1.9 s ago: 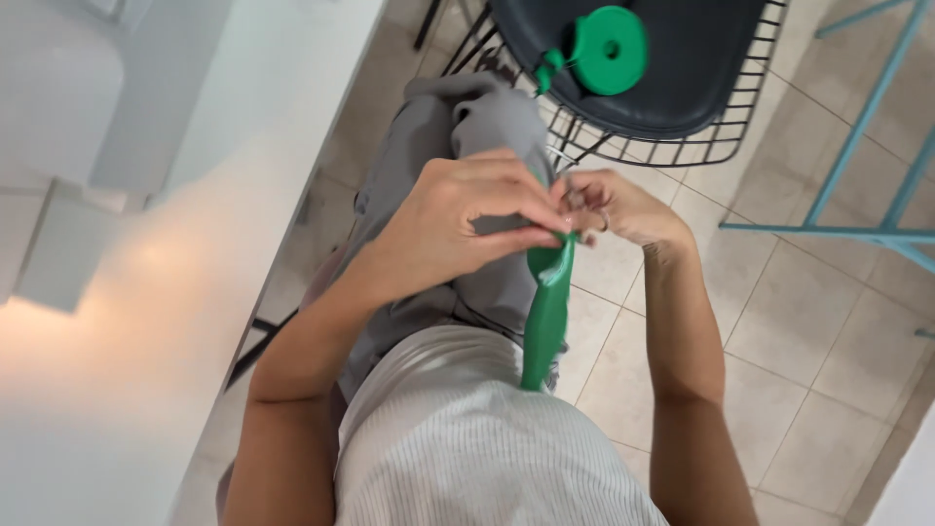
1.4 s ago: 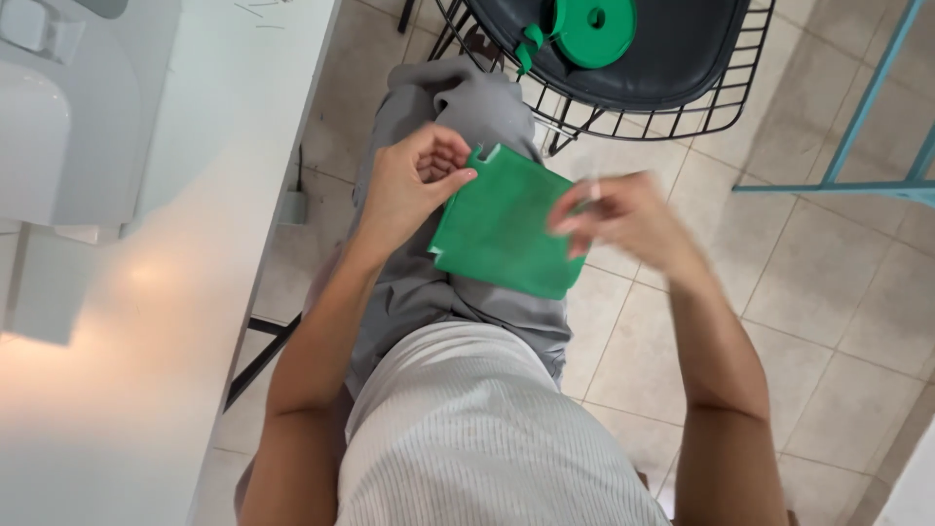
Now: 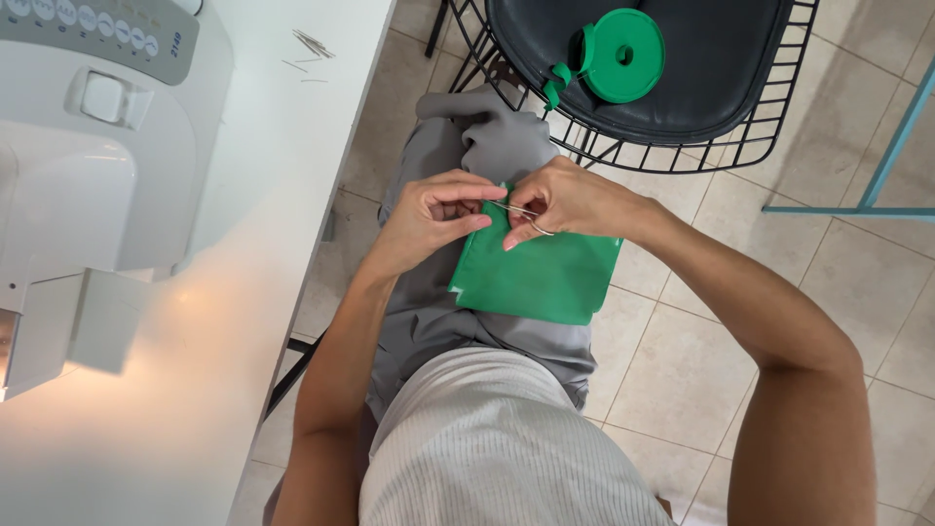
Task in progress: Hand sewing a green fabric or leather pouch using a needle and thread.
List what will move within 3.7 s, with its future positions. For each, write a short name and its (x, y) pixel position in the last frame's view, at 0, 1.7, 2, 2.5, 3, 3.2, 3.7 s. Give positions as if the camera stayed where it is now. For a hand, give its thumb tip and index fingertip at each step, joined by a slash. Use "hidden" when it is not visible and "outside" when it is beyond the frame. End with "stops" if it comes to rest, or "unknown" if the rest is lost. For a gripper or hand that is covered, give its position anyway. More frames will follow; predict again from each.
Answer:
green zippered pouch: (535, 263) (502, 268) (534, 256) (574, 249) (544, 277) (533, 275) (539, 286)
small metal scissors: (523, 216) (633, 313) (647, 286) (644, 207) (589, 207) (558, 260) (537, 240)
left hand: (490, 224)/(497, 194) (613, 89)/(616, 89) (607, 254)/(607, 230) (538, 239)/(536, 188) (512, 227)/(529, 208) (500, 223)/(519, 199) (503, 241)/(518, 212)
right hand: (510, 249)/(529, 232) (621, 314)/(620, 276) (610, 275)/(639, 249) (596, 214)/(621, 175) (562, 216)/(584, 180) (535, 299)/(548, 288) (525, 272)/(536, 264)

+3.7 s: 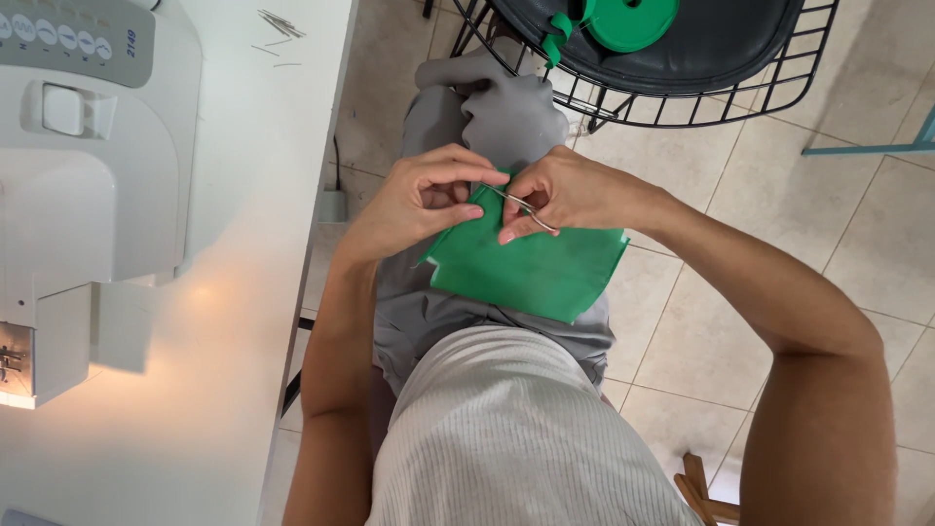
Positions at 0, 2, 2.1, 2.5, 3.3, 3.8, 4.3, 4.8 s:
green zippered pouch: (526, 256) (542, 214) (562, 194) (615, 188) (528, 207) (537, 220) stops
small metal scissors: (523, 207) (660, 193) (682, 173) (642, 183) (545, 204) (474, 152) (464, 136) (466, 132)
right hand: (513, 243)/(525, 233) (588, 192)/(601, 175) (612, 166)/(619, 142) (613, 157)/(574, 153) (525, 210)/(530, 189) (497, 203)/(510, 192) (496, 199)/(510, 187) (489, 200)/(513, 185)

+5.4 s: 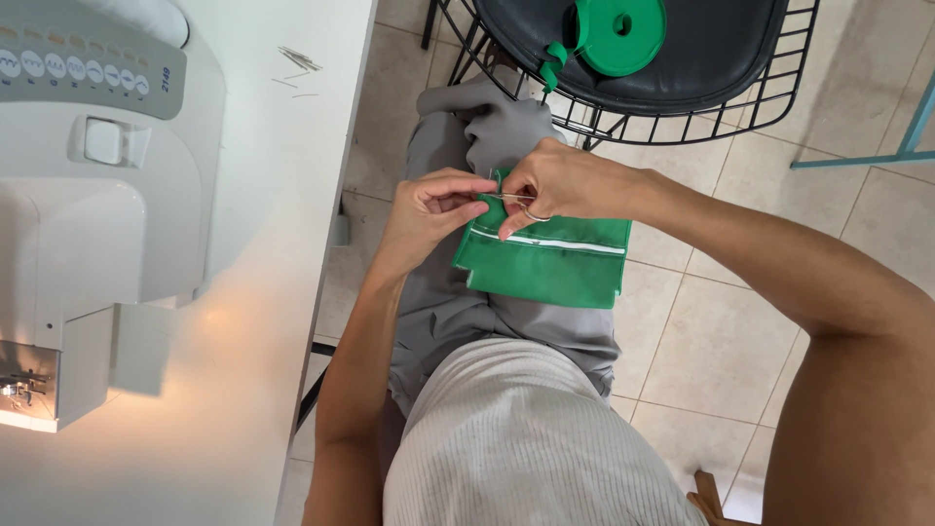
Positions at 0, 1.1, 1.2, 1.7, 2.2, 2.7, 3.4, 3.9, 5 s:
green zippered pouch: (544, 245) (538, 247) (538, 247) (534, 237) (569, 237) (566, 236) (555, 241) (528, 226) (516, 232)
small metal scissors: (520, 203) (759, 15) (764, 7) (754, 4) (754, 4) (754, 4) (754, 4) (754, 4) hidden
left hand: (489, 209)/(489, 185) outside outside (489, 179)/(463, 151) (566, 297)/(578, 275) (547, 317)/(588, 322) (549, 297)/(566, 296) (470, 207)/(460, 191) (576, 247)/(582, 261)
right hand: (507, 237)/(534, 220) (729, 40)/(751, 2) (733, 32)/outside (575, 216)/(580, 197) (581, 260)/(617, 252) (609, 260)/(617, 285) (619, 299)/(639, 133) (600, 256)/(620, 249) (577, 264)/(586, 270)

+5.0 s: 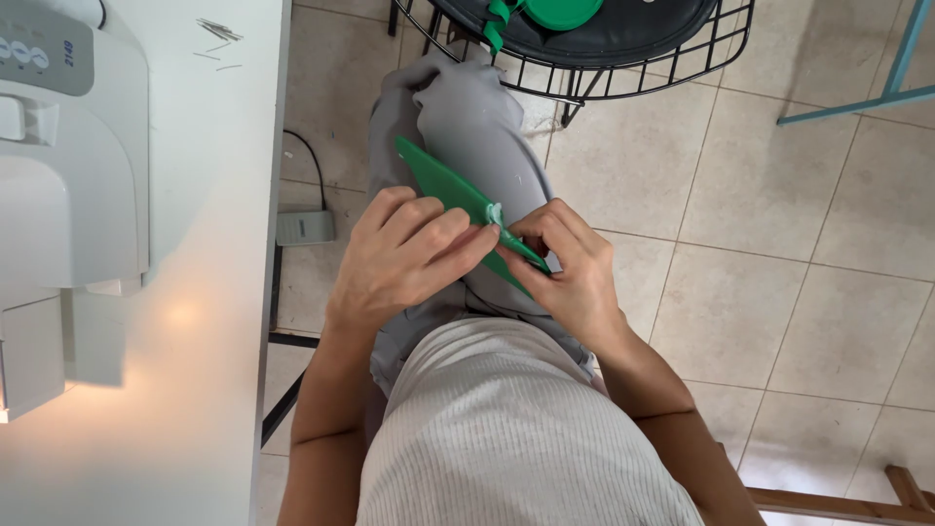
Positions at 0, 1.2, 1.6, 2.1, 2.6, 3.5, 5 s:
green zippered pouch: (470, 216) (487, 245) (479, 239) (481, 241) (482, 257) (480, 260) (509, 275)
left hand: (484, 214)/(492, 227) (461, 212)/(460, 221) (453, 215)/(481, 224) (457, 234)/(473, 224) (453, 243)/(452, 249) (491, 284)/(480, 289) (478, 260)/(467, 256)
right hand: (502, 235)/(508, 240) (500, 250)/(509, 243) (498, 252)/(503, 250) (497, 267)/(513, 260) (491, 272)/(504, 224) (509, 321)/(518, 279) (509, 247)/(509, 234)

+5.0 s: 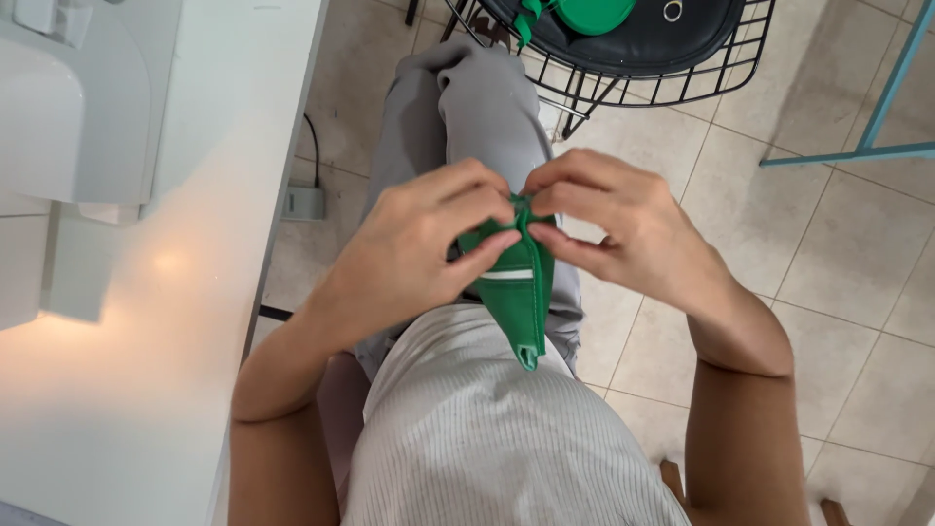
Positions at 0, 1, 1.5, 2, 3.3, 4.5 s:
green zippered pouch: (513, 270) (525, 261) (533, 289) (511, 270) (516, 272) (519, 278)
left hand: (512, 237)/(503, 231) (514, 250)/(516, 242) (525, 270)/(512, 267) (503, 215)/(498, 213) (510, 213)/(489, 232) (486, 195)/(490, 227)
right hand: (536, 232)/(540, 218) (541, 244)/(553, 233) (556, 263)/(568, 260) (529, 201)/(533, 201) (531, 204)/(537, 217) (527, 206)/(551, 222)

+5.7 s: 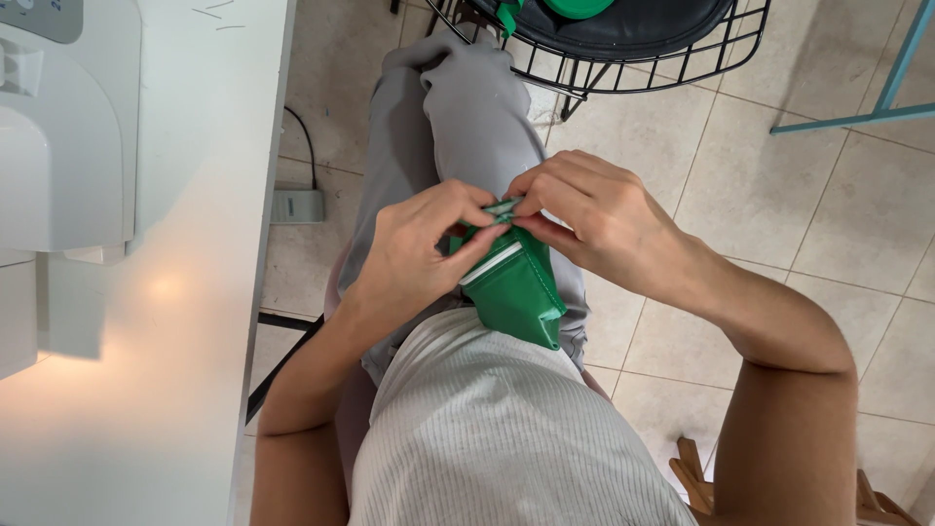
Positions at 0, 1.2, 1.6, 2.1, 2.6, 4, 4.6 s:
green zippered pouch: (510, 278) (486, 278) (464, 264) (424, 248) (424, 227) (472, 190) (478, 193)
thin sewing pin: (229, 28) (229, 28) (230, 36) (232, 46) hidden (507, 172) (514, 173)
left hand: (502, 223)/(489, 222) (486, 217)/(478, 202) (456, 217)/(446, 198) (405, 199)/(394, 193) (418, 193)/(410, 186) (497, 170)/(488, 167) (497, 177)/(490, 171)
right hand: (517, 203)/(525, 208) (496, 216)/(526, 191) (385, 75)/(352, 46) (299, 48)/(279, 46) (434, 80)/(439, 70) (514, 185)/(509, 179) (513, 186)/(530, 180)

